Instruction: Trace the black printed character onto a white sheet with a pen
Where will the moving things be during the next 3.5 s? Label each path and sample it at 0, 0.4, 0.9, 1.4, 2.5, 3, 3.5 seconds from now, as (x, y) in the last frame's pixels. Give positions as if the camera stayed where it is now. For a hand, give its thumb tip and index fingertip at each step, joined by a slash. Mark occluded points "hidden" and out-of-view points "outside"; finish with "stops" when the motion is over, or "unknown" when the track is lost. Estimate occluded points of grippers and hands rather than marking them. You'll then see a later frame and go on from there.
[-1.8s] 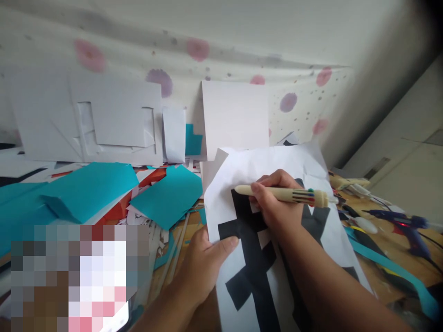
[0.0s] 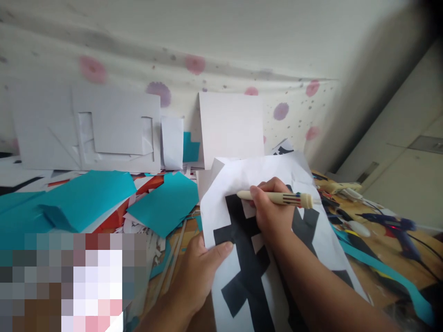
cream multicolor pen: (276, 197) (278, 197) (280, 197) (316, 307) outside outside outside
paper with black printed character: (269, 258) (269, 258) (269, 259) (271, 247) (299, 270) (391, 319) (423, 273)
stiff white sheet: (203, 178) (203, 178) (202, 179) (203, 178) (223, 203) (264, 245) (257, 231)
left hand: (234, 239)/(231, 224) (235, 240)/(234, 234) (234, 240)/(233, 233) (234, 238)/(230, 224) (242, 244)/(247, 239) unknown
right hand: (253, 188)/(262, 200) (255, 187)/(265, 198) (256, 188)/(266, 200) (274, 274)/(268, 251) outside/(274, 326) outside outside/(285, 330)

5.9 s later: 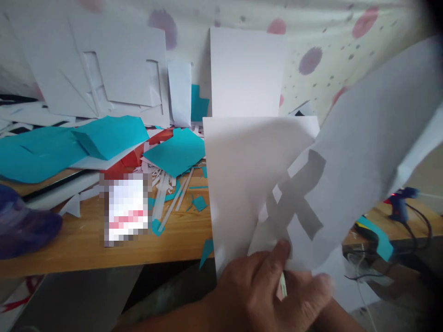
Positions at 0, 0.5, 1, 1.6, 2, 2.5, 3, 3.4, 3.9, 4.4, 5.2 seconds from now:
cream multicolor pen: hidden (275, 264) (271, 255) (285, 245) (297, 144) (293, 151) (290, 151) (290, 152) (291, 153) (291, 154) (284, 177)
paper with black printed character: (339, 184) (274, 196) (270, 202) (273, 196) (263, 192) (263, 186) (262, 186) (263, 186) (263, 186) (263, 187) (262, 193)
stiff white sheet: hidden (214, 160) (208, 124) (210, 121) (206, 119) (205, 123) stops
left hand: (300, 285)/(322, 275) (227, 226)/(239, 205) (231, 173)/(223, 168) (232, 156)/(224, 152) (230, 156)/(222, 149) (230, 154)/(223, 146) (230, 155)/(224, 147) (230, 154)/(225, 149) stops

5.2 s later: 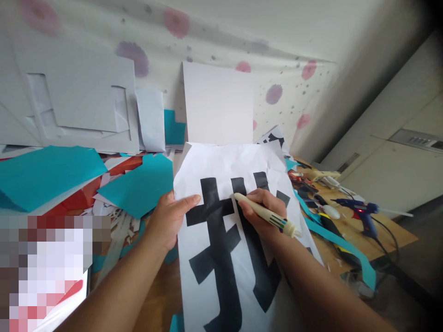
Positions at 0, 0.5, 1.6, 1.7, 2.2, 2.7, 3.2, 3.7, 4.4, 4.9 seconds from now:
cream multicolor pen: (265, 214) (275, 204) (272, 210) (275, 212) (276, 213) (286, 210) (278, 239) (282, 240) (287, 246) (295, 245)
right hand: (241, 201)/(247, 208) (249, 195)/(256, 200) (246, 204)/(251, 209) (246, 206)/(253, 212) (249, 209)/(256, 217) (261, 203)/(267, 212) (252, 227)/(258, 229) (254, 230)/(260, 235) (258, 236)/(264, 246) (266, 236)/(273, 245)

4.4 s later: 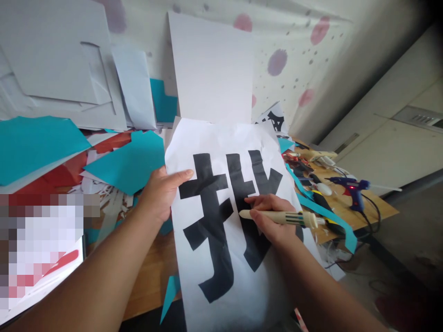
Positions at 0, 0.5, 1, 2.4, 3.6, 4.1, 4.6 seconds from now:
cream multicolor pen: (278, 217) (285, 216) (281, 236) (291, 256) (294, 264) stops
right hand: (250, 209)/(256, 217) (258, 208)/(265, 216) (253, 224)/(258, 230) (261, 240)/(267, 248) (264, 248)/(271, 263) (264, 252)/(272, 266) (261, 255)/(269, 267)

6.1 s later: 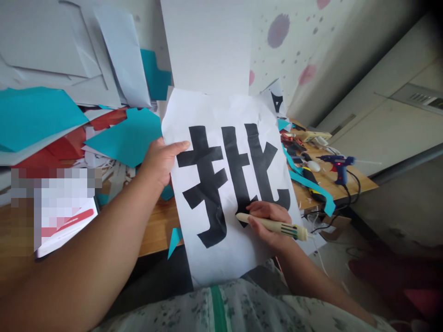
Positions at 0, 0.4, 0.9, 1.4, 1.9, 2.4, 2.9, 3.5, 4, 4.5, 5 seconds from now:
cream multicolor pen: (273, 225) (272, 225) (272, 225) (273, 225) (277, 227) (277, 227) (278, 227) (282, 227) (284, 241) (284, 239) (287, 238)
right hand: (249, 217)/(253, 222) (247, 217)/(252, 222) (249, 218)/(253, 223) (250, 218)/(254, 223) (251, 222)/(258, 230) (253, 222)/(259, 230) (254, 223)/(260, 232) (259, 223)/(264, 231) (261, 232)/(264, 237) (261, 230)/(266, 235) (263, 227)/(268, 234)

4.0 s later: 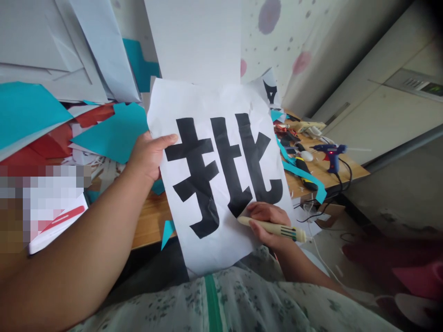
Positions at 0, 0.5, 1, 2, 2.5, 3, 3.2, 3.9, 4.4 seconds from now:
cream multicolor pen: (272, 228) (272, 226) (276, 225) (280, 219) (282, 214) (286, 208) (287, 208) (282, 196) (285, 198)
right hand: (251, 221)/(254, 225) (251, 219)/(256, 224) (254, 216)/(258, 222) (257, 209)/(262, 215) (259, 205)/(265, 211) (265, 198)/(269, 204) (266, 197)/(270, 204) (260, 186)/(265, 192) (262, 187)/(266, 195)

